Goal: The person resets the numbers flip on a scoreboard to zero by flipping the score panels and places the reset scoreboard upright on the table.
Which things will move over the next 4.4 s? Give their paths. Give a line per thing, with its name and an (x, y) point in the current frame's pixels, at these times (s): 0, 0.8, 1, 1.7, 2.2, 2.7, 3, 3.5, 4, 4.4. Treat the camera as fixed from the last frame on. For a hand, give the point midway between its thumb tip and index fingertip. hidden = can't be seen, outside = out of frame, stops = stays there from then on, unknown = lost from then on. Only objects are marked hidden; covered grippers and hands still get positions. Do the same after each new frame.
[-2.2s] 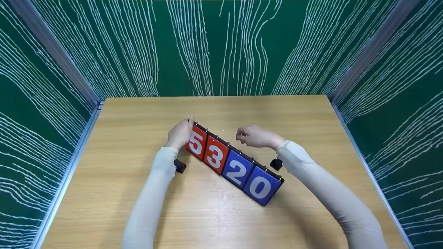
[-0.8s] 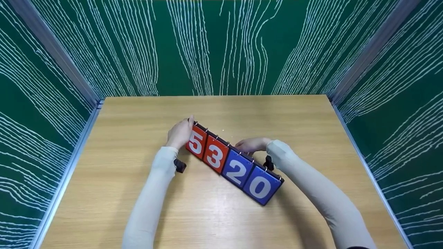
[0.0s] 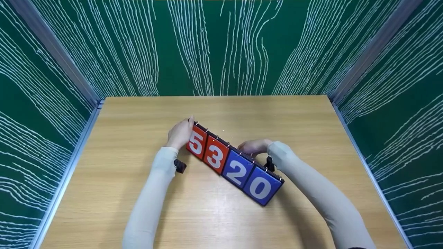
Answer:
blue number flip card: hidden hidden hidden hidden (244, 151) (246, 152) (247, 153) (250, 149) (252, 144) (254, 141)
right hand: (246, 156) (247, 157) (247, 159) (249, 156) (252, 151) (255, 148) (257, 147) (259, 137) (264, 127) (269, 120)

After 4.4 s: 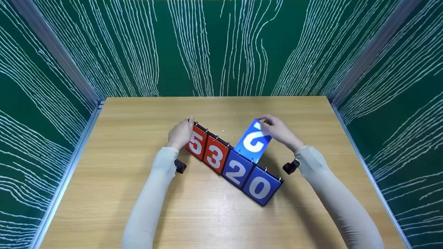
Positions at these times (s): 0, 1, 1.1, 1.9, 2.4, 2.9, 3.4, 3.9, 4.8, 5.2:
blue number flip card: (253, 141) (254, 136) (253, 137) (238, 144) (231, 161) (232, 171) (234, 172) (237, 170) stops
right hand: (268, 121) (266, 115) (265, 116) (248, 140) (231, 176) (229, 191) (235, 192) (238, 184) stops

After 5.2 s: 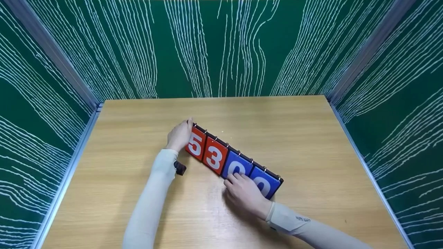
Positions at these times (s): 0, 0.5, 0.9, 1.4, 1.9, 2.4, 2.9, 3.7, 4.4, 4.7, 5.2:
right hand: (235, 185) (235, 185) (235, 184) (233, 178) (233, 163) (233, 134) (233, 124) (229, 133) (230, 147) stops

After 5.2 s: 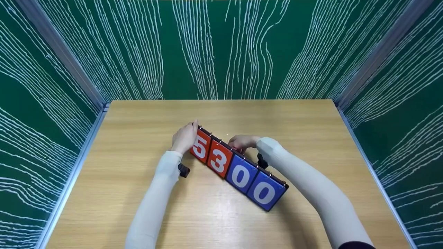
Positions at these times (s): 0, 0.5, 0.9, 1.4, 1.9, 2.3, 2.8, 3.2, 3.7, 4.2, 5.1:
red number flip card: (234, 149) (229, 145) (230, 142) (230, 139) (232, 134) (234, 132) (235, 129) (234, 129) (231, 131) (224, 137) (212, 151)
right hand: (236, 150) (239, 144) (239, 139) (243, 130) (247, 123) (250, 117) (251, 111) (248, 110) (243, 118) (232, 131) (218, 156)

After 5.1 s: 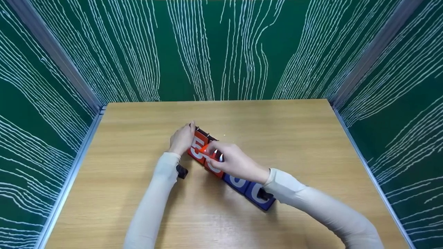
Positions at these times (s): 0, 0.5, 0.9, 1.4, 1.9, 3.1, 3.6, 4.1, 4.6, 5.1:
red number flip card: (210, 151) (209, 154) (210, 159) (210, 162) (213, 161) stops
right hand: (216, 156) (212, 167) (211, 175) (209, 177) (215, 173) (220, 176) (220, 177) (221, 176) (221, 180) (214, 181)

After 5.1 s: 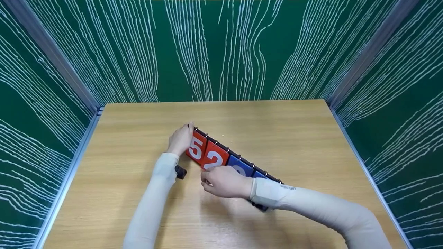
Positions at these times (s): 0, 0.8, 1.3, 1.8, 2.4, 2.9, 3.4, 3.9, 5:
right hand: (212, 182) (222, 129) (228, 121) (225, 134) (226, 147) (226, 149) (230, 151) (232, 148) (239, 133)

